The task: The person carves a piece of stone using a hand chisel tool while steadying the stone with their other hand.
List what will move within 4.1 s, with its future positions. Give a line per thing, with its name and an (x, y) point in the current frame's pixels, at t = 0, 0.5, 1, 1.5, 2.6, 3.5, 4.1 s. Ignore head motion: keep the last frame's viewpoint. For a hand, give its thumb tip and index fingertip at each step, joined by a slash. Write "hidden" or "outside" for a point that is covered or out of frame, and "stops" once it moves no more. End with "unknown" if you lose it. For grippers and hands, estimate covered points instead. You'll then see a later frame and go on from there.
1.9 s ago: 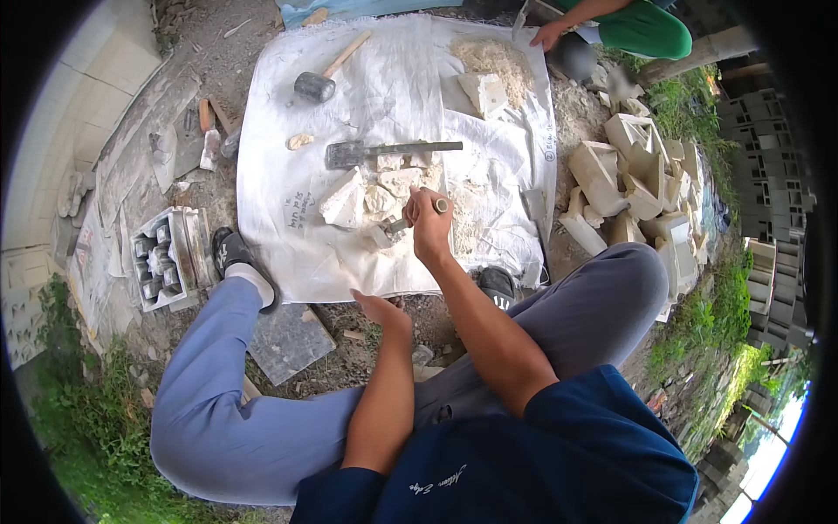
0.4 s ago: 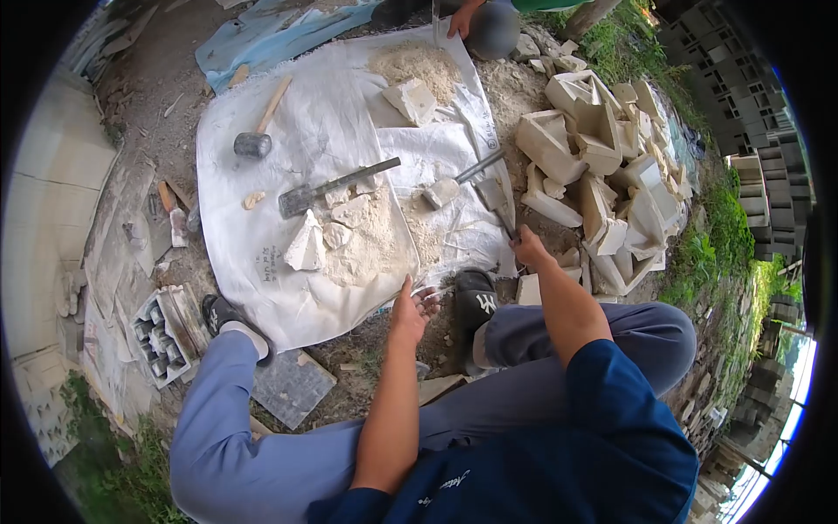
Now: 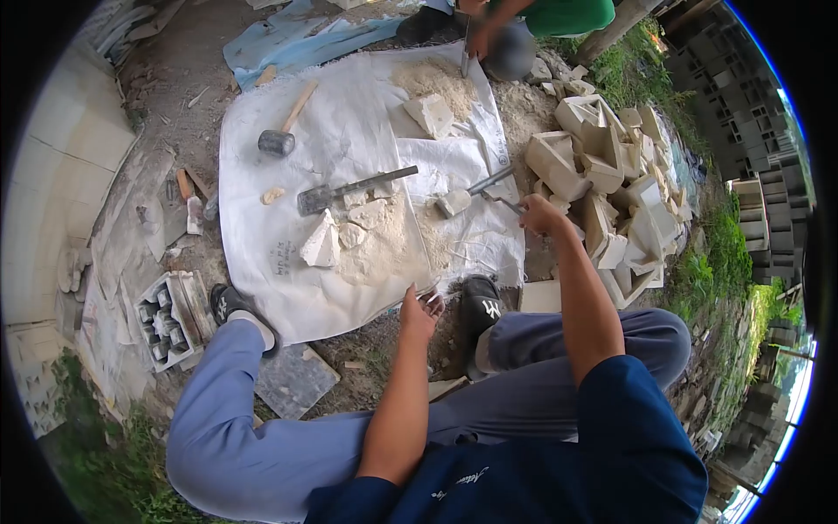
flat wide-bladed metal chisel: (508, 204) (434, 216) (378, 241) (365, 245) (382, 224) (391, 220) (361, 201)
wedge-shaped white stone chunk: (321, 242) (321, 242) (321, 242) (321, 242) (321, 242) (321, 242) (329, 226)
left hand: (411, 282)/(427, 286) (390, 288)/(403, 292) (385, 295)/(397, 299) (379, 297)/(389, 300) (387, 293)/(400, 299) (363, 236)/(347, 249) (318, 233)/(307, 224)
right hand: (519, 219)/(517, 209) (475, 227)/(457, 212) (376, 210)/(378, 211) (377, 193)/(392, 230) (368, 193)/(385, 216) (383, 170)/(393, 198) (353, 180)/(380, 203)

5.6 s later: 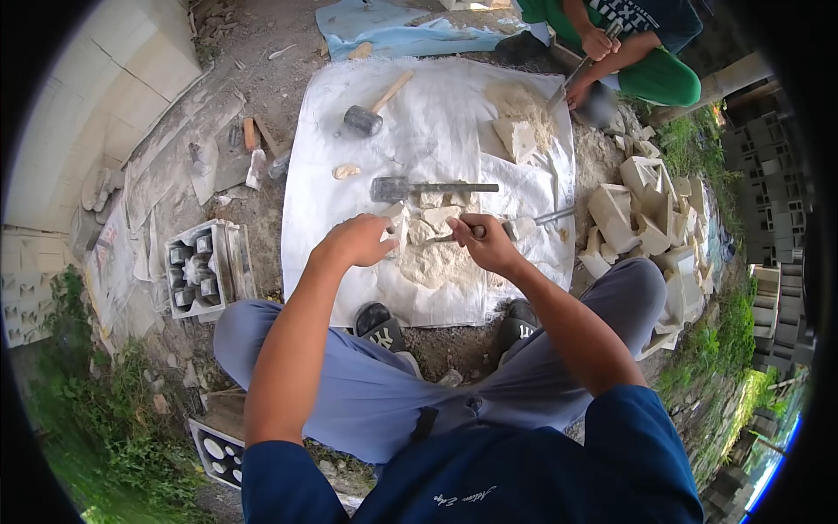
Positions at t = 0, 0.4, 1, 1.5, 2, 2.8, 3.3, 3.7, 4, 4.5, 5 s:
flat wide-bladed metal chisel: (453, 237) (453, 236) (452, 227) (443, 235) (436, 227) (441, 229) (432, 235) (434, 229) (463, 207) (450, 202) (452, 207)
left hand: (393, 243)/(386, 231) (387, 252)/(380, 241) (395, 248)/(387, 239) (394, 251)/(387, 240) (391, 252)/(382, 242) (376, 247)/(376, 241) (387, 251)/(387, 244) (392, 244)/(390, 239) (402, 240)/(400, 236) (414, 254)/(413, 246) (419, 244)/(414, 234)
right hand: (456, 216)/(466, 239) (450, 215)/(460, 235) (441, 205)/(450, 230) (437, 214)/(446, 238) (431, 202)/(439, 227) (438, 198)/(451, 224) (428, 217)/(441, 236) (431, 211)/(442, 234) (475, 161)/(481, 195) (464, 162)/(465, 198) (459, 172)/(465, 203)

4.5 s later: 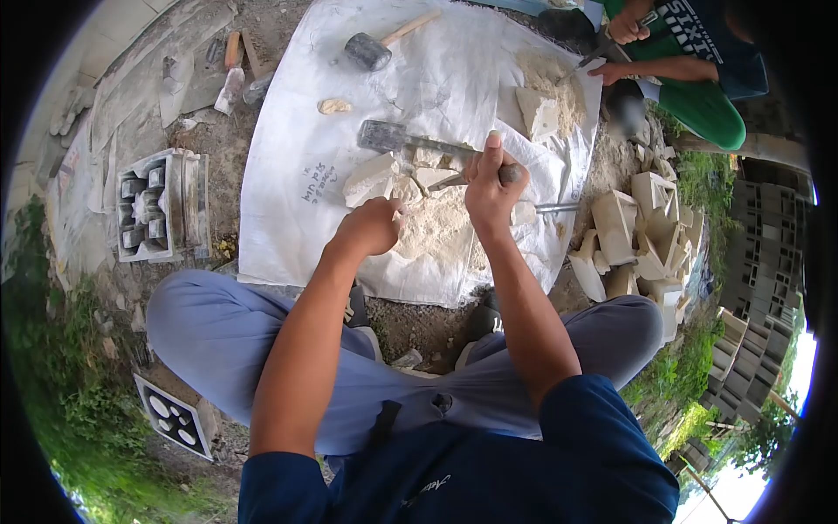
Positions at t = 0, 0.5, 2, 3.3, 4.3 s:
flat wide-bladed metal chisel: (462, 179) (459, 183) (460, 195) (476, 192) (471, 196)
left hand: (397, 223)/(397, 212) (407, 213)/(402, 198) (387, 239)/(376, 217) stops
right hand: (494, 136)/(482, 179) (479, 143)/(476, 181) (489, 147)/(475, 177) (506, 142)/(490, 175) (477, 154)/(473, 183)

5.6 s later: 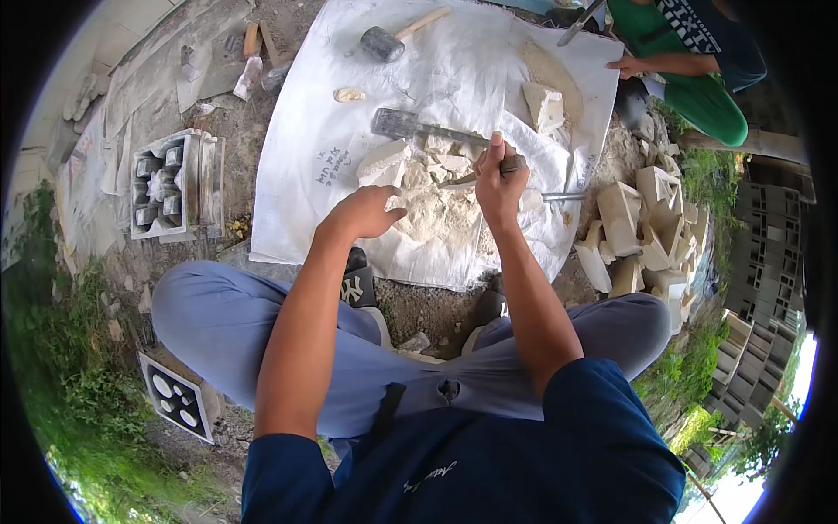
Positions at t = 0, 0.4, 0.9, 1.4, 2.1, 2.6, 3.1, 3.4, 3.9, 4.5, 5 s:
flat wide-bladed metal chisel: (474, 177) (475, 176) (467, 173) (503, 186) (484, 166) (475, 181) (477, 182) (475, 191) (495, 182) stops
left hand: (403, 212)/(395, 193) (405, 211)/(397, 192) (405, 214)/(397, 195) (409, 220)/(401, 201) (418, 206)/(408, 190) stops
right hand: (493, 137)/(481, 164) (495, 142)/(485, 169) (483, 144)/(482, 175) (538, 150)/(527, 184) (519, 150)/(506, 184) (502, 162)/(493, 196) (489, 167)/(491, 199) (507, 175)/(499, 209) (526, 157)/(525, 202) (503, 151)/(507, 188) (502, 166)/(512, 202)

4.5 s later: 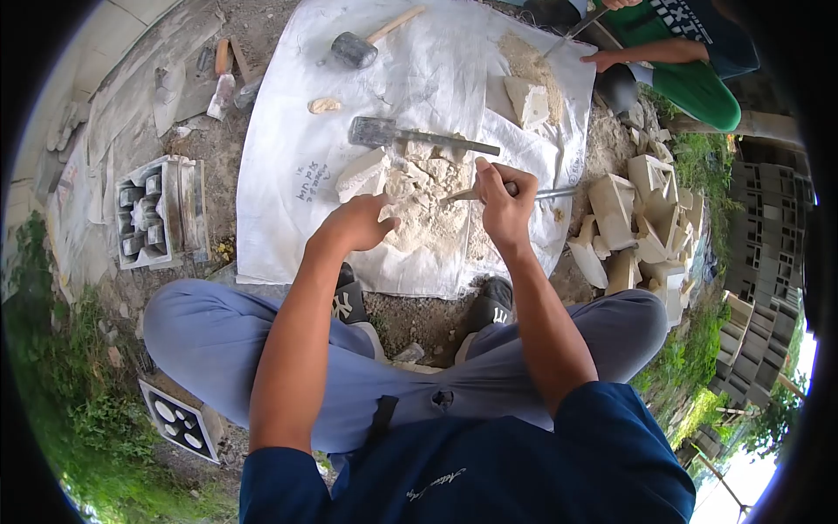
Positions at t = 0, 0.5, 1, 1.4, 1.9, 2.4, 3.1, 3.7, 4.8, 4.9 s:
right hand: (481, 159)/(488, 198) (482, 174)/(495, 212) (487, 164)/(494, 204) (501, 161)/(506, 204) (484, 172)/(493, 213) (476, 165)/(483, 203) (474, 167)/(475, 202) (474, 170)/(473, 204) (484, 175)/(480, 193) (491, 178)/(484, 191)

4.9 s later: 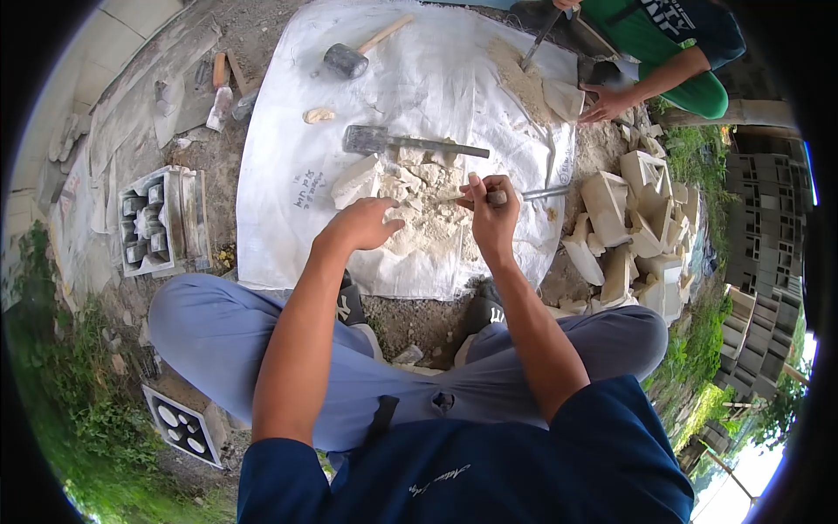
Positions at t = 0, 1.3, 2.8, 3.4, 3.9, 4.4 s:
flat wide-bladed metal chisel: (471, 199) (460, 194) (463, 193) (446, 195) (436, 206) (445, 191)
right hand: (477, 177)/(472, 191) (458, 170)/(468, 199) (458, 165)/(469, 194) (445, 169)/(455, 196) (441, 177)/(447, 206) (453, 157)/(454, 177)

